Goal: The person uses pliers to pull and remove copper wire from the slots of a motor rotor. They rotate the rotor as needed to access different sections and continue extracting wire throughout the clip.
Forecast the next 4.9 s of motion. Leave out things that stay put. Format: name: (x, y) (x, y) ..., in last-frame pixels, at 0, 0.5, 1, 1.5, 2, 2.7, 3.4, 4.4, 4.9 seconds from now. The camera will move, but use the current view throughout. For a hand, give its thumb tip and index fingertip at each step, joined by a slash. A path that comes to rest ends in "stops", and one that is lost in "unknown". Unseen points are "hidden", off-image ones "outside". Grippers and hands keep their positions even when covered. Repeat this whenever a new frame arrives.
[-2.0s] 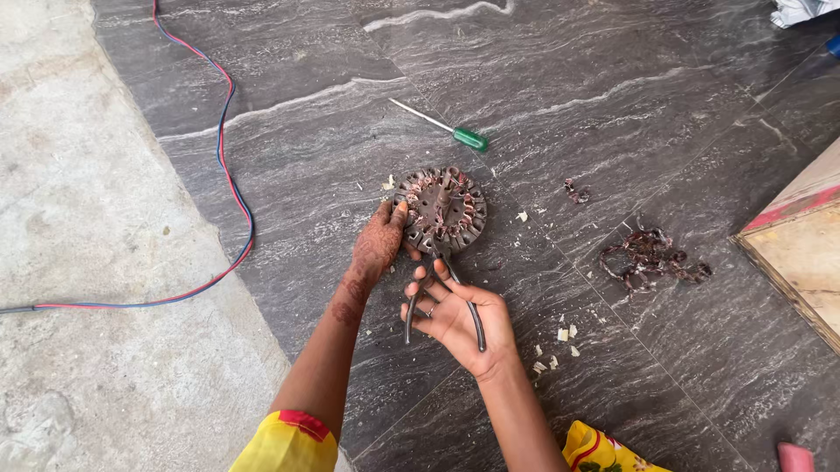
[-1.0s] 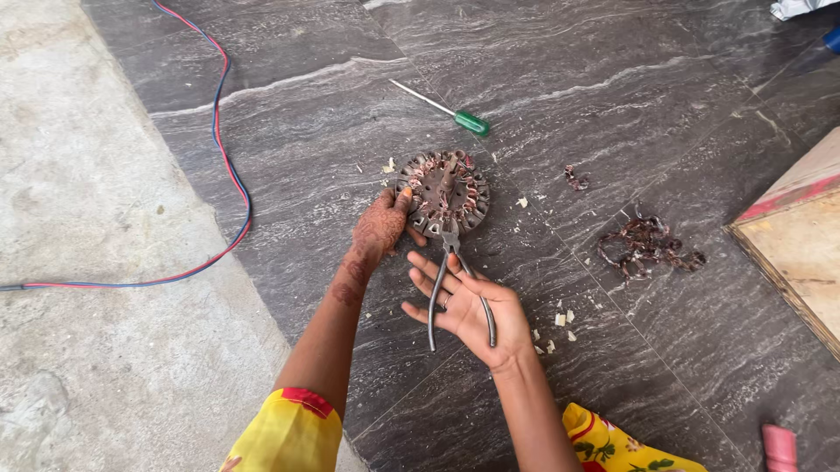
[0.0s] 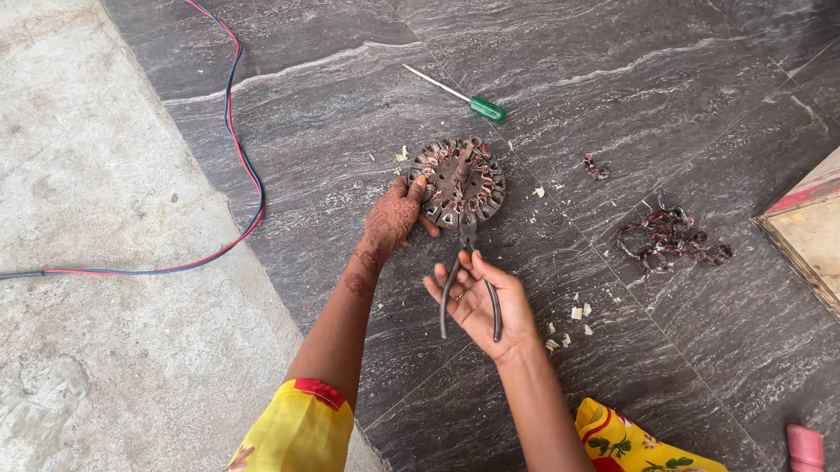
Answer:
round motor rotor with copper windings: (457, 184) (458, 182) (458, 182) (459, 182) (461, 185) (462, 186) (467, 202) stops
metal pliers: (469, 273) (456, 261) (472, 261) (480, 259) (476, 265) (490, 264) (463, 304) (510, 280) (503, 278)
right hand: (475, 251)/(459, 255) (471, 257)/(445, 235) (489, 247)/(482, 244) (484, 232)/(483, 248) (470, 246)/(464, 253) (496, 238)/(487, 248) (473, 285)/(453, 288) (515, 283)/(485, 269) (510, 266)/(478, 259)

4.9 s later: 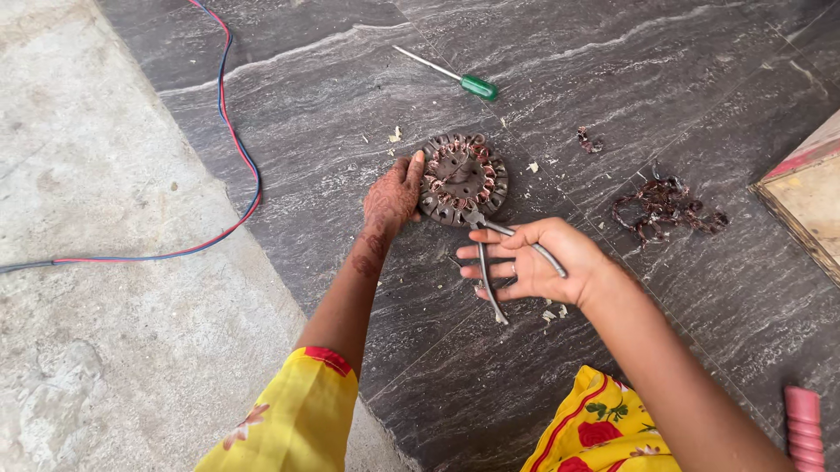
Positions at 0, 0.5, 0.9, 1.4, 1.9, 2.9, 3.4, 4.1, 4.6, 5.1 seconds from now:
metal pliers: (500, 254) (499, 243) (497, 237) (483, 248) (492, 249) (504, 242) (502, 242) (491, 255) (496, 273) (471, 263)
right hand: (506, 242)/(475, 237) (491, 210)/(478, 231) (489, 208)/(495, 228) (493, 219)/(496, 241) (487, 259)/(475, 241) (498, 211)/(492, 228) (492, 209)/(490, 229) (486, 221)/(476, 246) (487, 262)/(480, 262) (478, 261)/(459, 247)

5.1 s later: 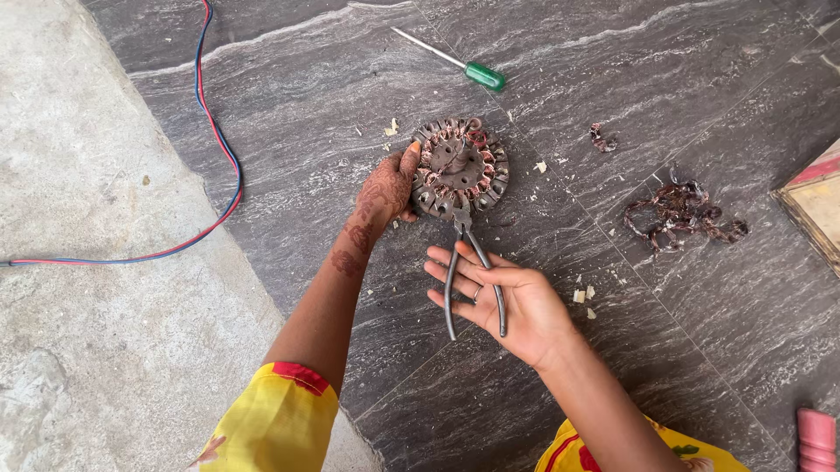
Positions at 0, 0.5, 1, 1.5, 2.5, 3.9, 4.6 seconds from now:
metal pliers: (470, 267) (471, 272) (475, 260) (476, 255) (489, 257) (490, 259) (463, 278)
right hand: (478, 267)/(458, 250) (484, 264)/(457, 245) (491, 257)/(466, 231) (488, 236)/(478, 258) (501, 238)/(491, 224) (496, 234)/(489, 254) (480, 285)/(446, 250)

